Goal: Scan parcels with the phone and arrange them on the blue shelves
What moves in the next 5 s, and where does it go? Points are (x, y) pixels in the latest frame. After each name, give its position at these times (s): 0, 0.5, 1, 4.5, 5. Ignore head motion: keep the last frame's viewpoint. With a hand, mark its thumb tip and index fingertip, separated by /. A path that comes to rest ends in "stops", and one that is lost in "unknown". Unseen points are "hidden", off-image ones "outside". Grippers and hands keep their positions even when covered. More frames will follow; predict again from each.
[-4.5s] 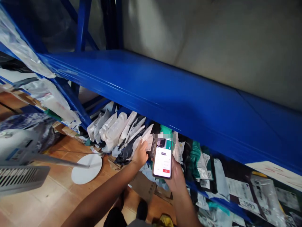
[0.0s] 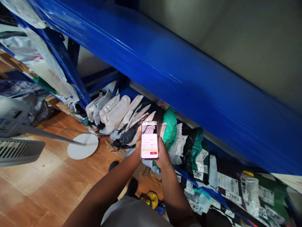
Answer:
smartphone: (150, 141) (152, 144) (168, 155) (134, 138) (135, 138)
pale pink padded mailer: hidden (148, 123) (157, 128) (141, 118) (141, 118)
shiny dark grey mailer: (129, 135) (129, 135) (129, 135) (117, 130) (117, 129)
right hand: (159, 137)/(151, 134) (154, 158)/(155, 137) (175, 170)/(172, 150) (140, 134)/(139, 132) (141, 136)/(140, 132)

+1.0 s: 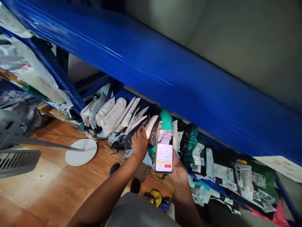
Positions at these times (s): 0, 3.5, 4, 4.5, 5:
smartphone: (164, 151) (131, 138) (132, 138) (136, 143) (155, 147)
pale pink padded mailer: (151, 126) (135, 118) stops
shiny dark grey mailer: (127, 140) (114, 132) (114, 132) (126, 128) (136, 124)
flat white mailer: (138, 123) (138, 123) (138, 123) (137, 118) (141, 116)
left hand: (149, 138)/(148, 129) (130, 131)/(138, 132) (130, 131)/(138, 133) (136, 142)/(137, 135) (133, 137)/(135, 130)
right hand: (171, 165)/(168, 146) (136, 134)/(136, 132) (137, 135)/(136, 132) (137, 157)/(141, 137) (161, 157)/(161, 141)

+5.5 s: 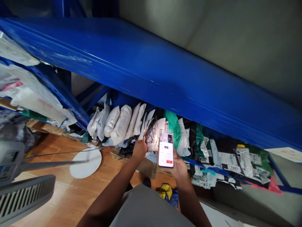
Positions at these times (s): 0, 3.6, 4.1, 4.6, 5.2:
smartphone: (166, 149) (142, 161) (162, 163) (158, 151) (157, 147)
flat white mailer: (149, 120) hidden (152, 124) (152, 130) (145, 128)
right hand: (173, 159)/(168, 144) (149, 174)/(145, 153) (169, 173)/(161, 155) (161, 157)/(159, 146) (160, 153)/(161, 142)

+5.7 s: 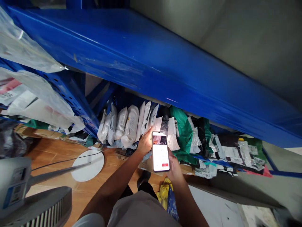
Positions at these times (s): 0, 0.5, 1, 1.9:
smartphone: (160, 152) (169, 148) (170, 149) (154, 151)
small white labelled mailer: (153, 116) (153, 116) (153, 116) (153, 122)
left hand: (155, 139)/(154, 133) (160, 142)/(160, 138) (150, 143)/(157, 138) (152, 143)/(151, 133)
right hand: (167, 155)/(163, 145) (177, 150)/(171, 141) (178, 151)/(171, 143) (159, 154)/(155, 143)

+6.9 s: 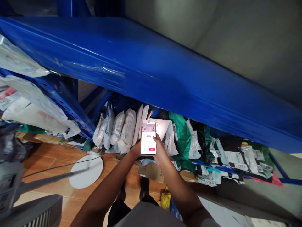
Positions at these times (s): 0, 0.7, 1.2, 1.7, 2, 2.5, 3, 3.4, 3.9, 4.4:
smartphone: (149, 137) (148, 138) (153, 144) (167, 151) (169, 152) (169, 152) (161, 148) (173, 144) (169, 132) (168, 132)
thin grey-white mailer: (149, 115) (149, 115) (149, 115) (149, 115) (149, 115) (149, 115) (150, 122) (154, 123) (150, 123) (153, 130)
right hand: (153, 137)/(152, 132) (152, 139)/(152, 132) (157, 158)/(156, 136) (168, 165)/(169, 143) (170, 165)/(171, 145) (174, 164)/(173, 146) (164, 155)/(164, 145) (176, 151)/(176, 140) (172, 135)/(171, 128) (173, 136)/(173, 127)

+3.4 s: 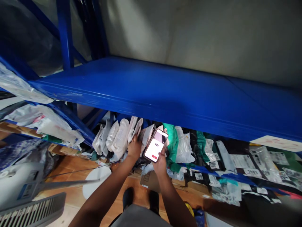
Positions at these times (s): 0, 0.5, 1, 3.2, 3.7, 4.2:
smartphone: (156, 146) (153, 134) (152, 135) (132, 150) (159, 154) (158, 155)
thin grey-white mailer: (138, 128) (131, 127) (112, 129) hidden (126, 132) (133, 136)
left hand: (139, 143)/(140, 141) (138, 144)/(140, 140) (142, 150)/(142, 144) unknown
right hand: (157, 152)/(161, 142) (155, 137)/(156, 131) (154, 138)/(157, 130) (135, 161)/(135, 143) (164, 161)/(162, 146) (163, 163)/(161, 148)

